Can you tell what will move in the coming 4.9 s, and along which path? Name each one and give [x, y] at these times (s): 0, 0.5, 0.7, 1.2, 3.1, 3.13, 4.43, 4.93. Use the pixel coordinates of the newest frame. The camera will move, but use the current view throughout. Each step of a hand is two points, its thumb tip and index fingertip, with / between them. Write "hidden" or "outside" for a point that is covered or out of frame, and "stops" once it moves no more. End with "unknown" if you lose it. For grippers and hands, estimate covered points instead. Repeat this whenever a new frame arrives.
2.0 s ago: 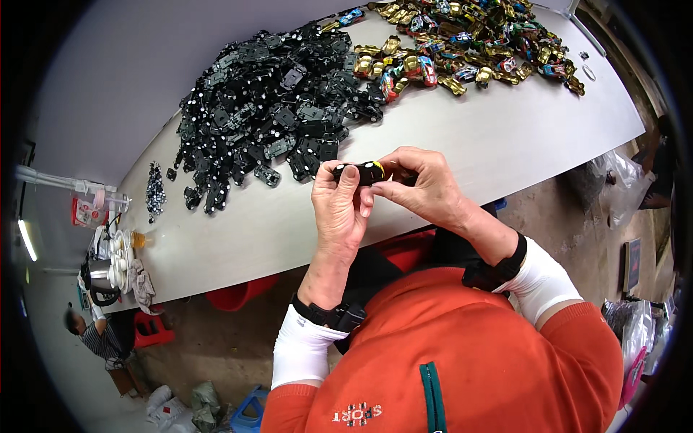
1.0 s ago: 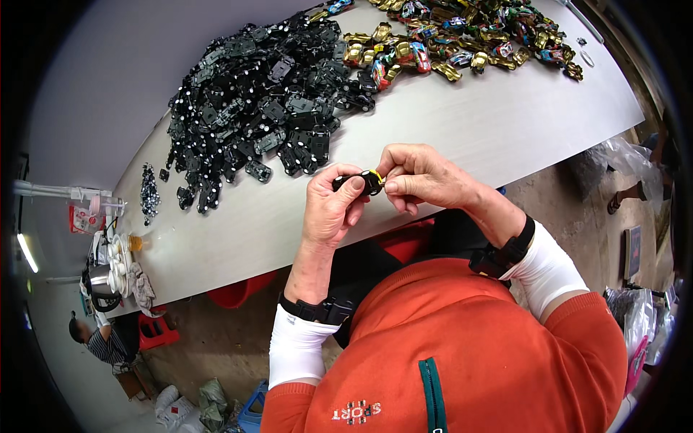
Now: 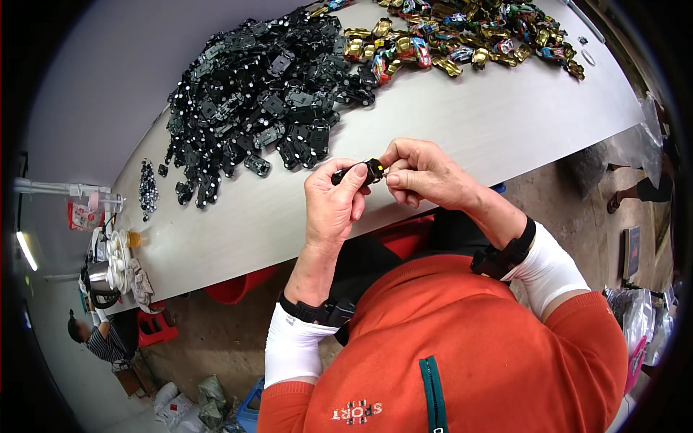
black and yellow toy car: [361, 173] [362, 172] [353, 156] [353, 187] hidden hidden hidden hidden
black toy car chassis: [257, 165] [257, 165] [257, 165] [257, 165] [257, 165] [257, 165] [279, 184] [315, 182]
yellow toy car shell: [447, 66] [447, 66] [447, 66] [447, 66] [445, 66] [447, 66] [434, 108] [434, 105]
small black-handled screwdriver: [413, 190] [415, 188] [394, 191] [386, 179] hidden hidden hidden hidden
left hand: [362, 165]/[363, 167] [370, 169]/[367, 165] [345, 160]/[338, 150] [354, 189]/[363, 180] [398, 256]/[397, 235] [396, 261]/[396, 241] [281, 182]/[279, 182] [321, 178]/[317, 181]
right hand: [388, 174]/[387, 174] [390, 172]/[389, 173] [376, 171]/[381, 171] [387, 174]/[377, 174] [456, 79]/[453, 72] [457, 77]/[455, 71] [445, 107]/[441, 92] [445, 120]/[434, 88]

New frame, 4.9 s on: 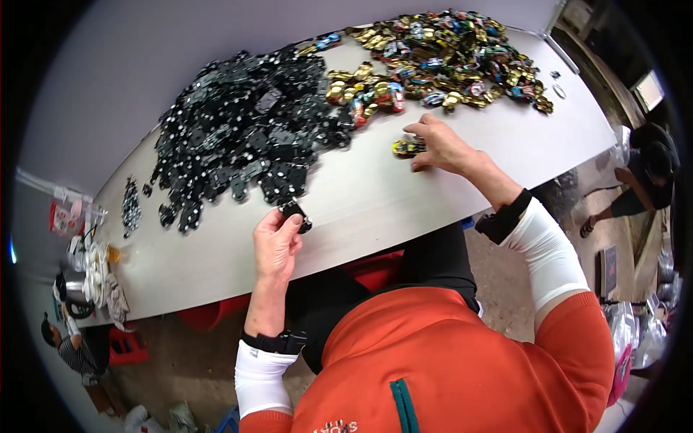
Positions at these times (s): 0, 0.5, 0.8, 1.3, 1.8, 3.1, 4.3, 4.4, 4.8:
black toy car chassis: [295, 215] [373, 216] [371, 218] [360, 218] [335, 213] [335, 218] [334, 218] [338, 218] [339, 225]
yellow toy car shell: [408, 147] [412, 149] [412, 149] [413, 148] [407, 156] [340, 210] [339, 211] [341, 210] [340, 218]
small black-handled screwdriver: hidden hidden hidden [448, 143] hidden [380, 220] hidden hidden hidden
left hand: [300, 212]/[296, 215] [373, 220]/[373, 217] [357, 216]/[369, 211] [349, 220]/[368, 211] [327, 217]/[341, 198] [345, 228]/[341, 201] [347, 228]/[338, 195] [343, 225]/[339, 194] [345, 231]/[342, 200]
right hand: [418, 162]/[410, 131] [388, 195]/[382, 193] [367, 205]/[366, 207] [421, 147]/[420, 144] [415, 163]/[413, 151] [355, 230]/[354, 202] [362, 229]/[338, 199] [362, 234]/[342, 198] [359, 241]/[346, 208]

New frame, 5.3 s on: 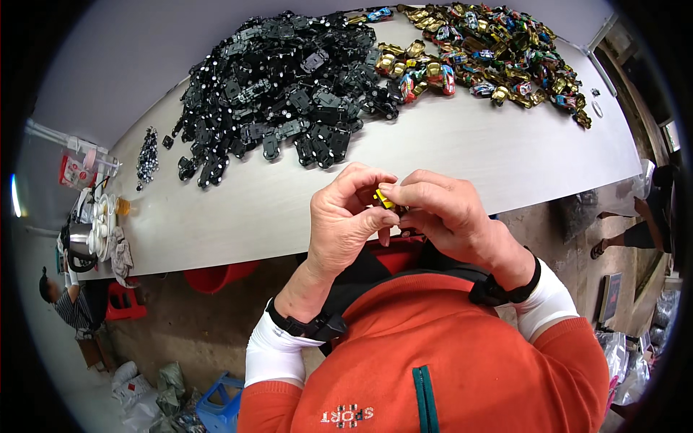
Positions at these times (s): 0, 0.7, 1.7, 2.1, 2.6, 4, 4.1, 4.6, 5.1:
black toy car chassis: [386, 204] [339, 189] [355, 191] [355, 189] [362, 180] [372, 197] [376, 200] [380, 206] [382, 217]
yellow toy car shell: [386, 199] hidden hidden hidden hidden [373, 186] [379, 192] [381, 196] hidden
left hand: [397, 212]/[394, 183] [335, 178]/[336, 175] [349, 178]/[353, 182] [352, 177]/[352, 178] [356, 168]/[356, 170] [379, 195]/[384, 192] [382, 205]/[388, 198] [390, 210]/[394, 205] [392, 216]/[396, 216]
right hand: [403, 217]/[389, 193] [401, 177]/[390, 165] [382, 193]/[379, 193] [382, 193]/[384, 198] [391, 183]/[384, 182] [401, 189]/[393, 188] [399, 194]/[393, 194] [396, 197]/[396, 203] [397, 201]/[394, 208]

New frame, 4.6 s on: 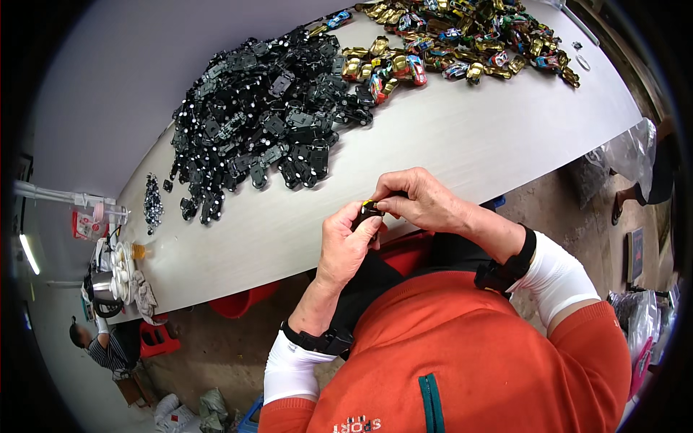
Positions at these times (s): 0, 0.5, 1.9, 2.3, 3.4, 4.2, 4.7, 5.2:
black toy car chassis: [289, 173] [289, 173] [289, 173] [291, 173] [336, 180] [332, 181] stops
blue, red and gold toy car shell: hidden hidden [424, 74] [379, 99] [358, 170] [348, 176] [349, 172] [336, 183]
small black-handled screwdriver: [396, 195] hidden hidden hidden hidden [370, 171] [375, 168] [371, 175]
left hand: [379, 217]/[383, 211] [382, 222]/[386, 221] [305, 179]/[284, 177] [287, 180]/[285, 153] [334, 184]/[334, 166] [328, 186]/[333, 167] [322, 186]/[328, 166] [336, 190]/[333, 164]
right hand: [381, 204]/[383, 209] [384, 207]/[383, 214] [433, 76]/[434, 73] [390, 108]/[385, 91] [363, 180]/[361, 160] [355, 184]/[345, 156] [355, 183]/[344, 149] [348, 190]/[339, 162]

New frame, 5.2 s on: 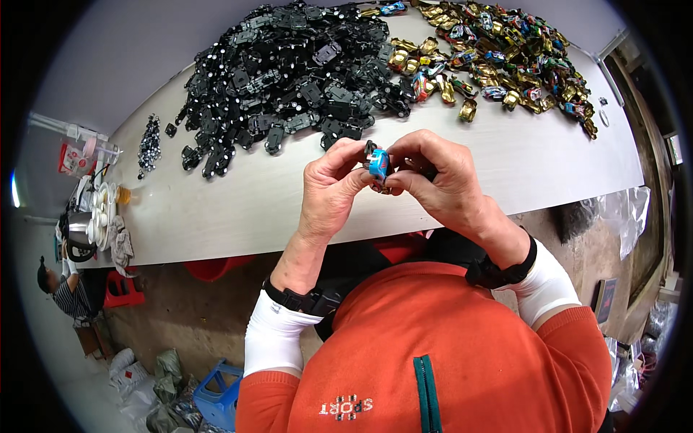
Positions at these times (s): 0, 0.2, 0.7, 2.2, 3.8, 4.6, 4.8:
black toy car chassis: [371, 162] [378, 177] [365, 159] [361, 155] [363, 174] [370, 179] [375, 179]
blue, red and gold toy car shell: [379, 167] [379, 161] [396, 158] [387, 182] [368, 168] [376, 174] [378, 173]
small black-handled screwdriver: [416, 168] [416, 167] [427, 160] hidden hidden hidden hidden
left hand: [376, 174]/[377, 147] [378, 170]/[381, 146] [355, 160]/[363, 138] [362, 153]/[362, 146] [362, 182]/[369, 160] [369, 189]/[371, 159] [373, 187]/[377, 161]
right hand: [389, 177]/[389, 148] [387, 177]/[381, 145] [396, 168]/[387, 128] [391, 176]/[373, 157] [375, 200]/[386, 160] [386, 190]/[376, 160] [389, 190]/[377, 159]

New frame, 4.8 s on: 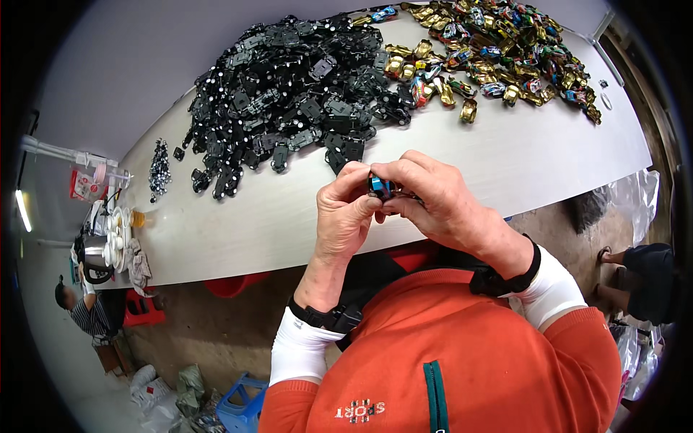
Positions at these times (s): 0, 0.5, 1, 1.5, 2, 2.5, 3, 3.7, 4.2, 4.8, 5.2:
black toy car chassis: [378, 193] [377, 196] [382, 194] [386, 188] [372, 184] [379, 191] [382, 191] [382, 184] [386, 187] [392, 211] [398, 215]
blue, red and gold toy car shell: [380, 186] [375, 190] [379, 185] [384, 180] hidden hidden hidden hidden hidden [398, 196] [400, 204]
small black-handled screwdriver: hidden hidden hidden [422, 189] [431, 202] [425, 213] [429, 201] [432, 185] [432, 197] [432, 211] [429, 198]
left hand: [377, 201]/[378, 174] [387, 209]/[382, 173] [373, 186]/[378, 166] [386, 180]/[384, 182] [365, 176]/[374, 176] [376, 182]/[385, 184] [386, 181]/[388, 183] [382, 177]/[379, 180] [389, 179]/[386, 182] [387, 204]/[398, 200] [396, 209]/[404, 206]
right hand: [393, 202]/[377, 173] [393, 204]/[369, 177] [391, 201]/[371, 170] [401, 195]/[393, 178] [416, 184]/[402, 184] [409, 194]/[401, 195] [406, 191]/[402, 190] [406, 189]/[409, 174] [408, 203]/[412, 182] [420, 202]/[409, 199] [413, 207]/[413, 208]

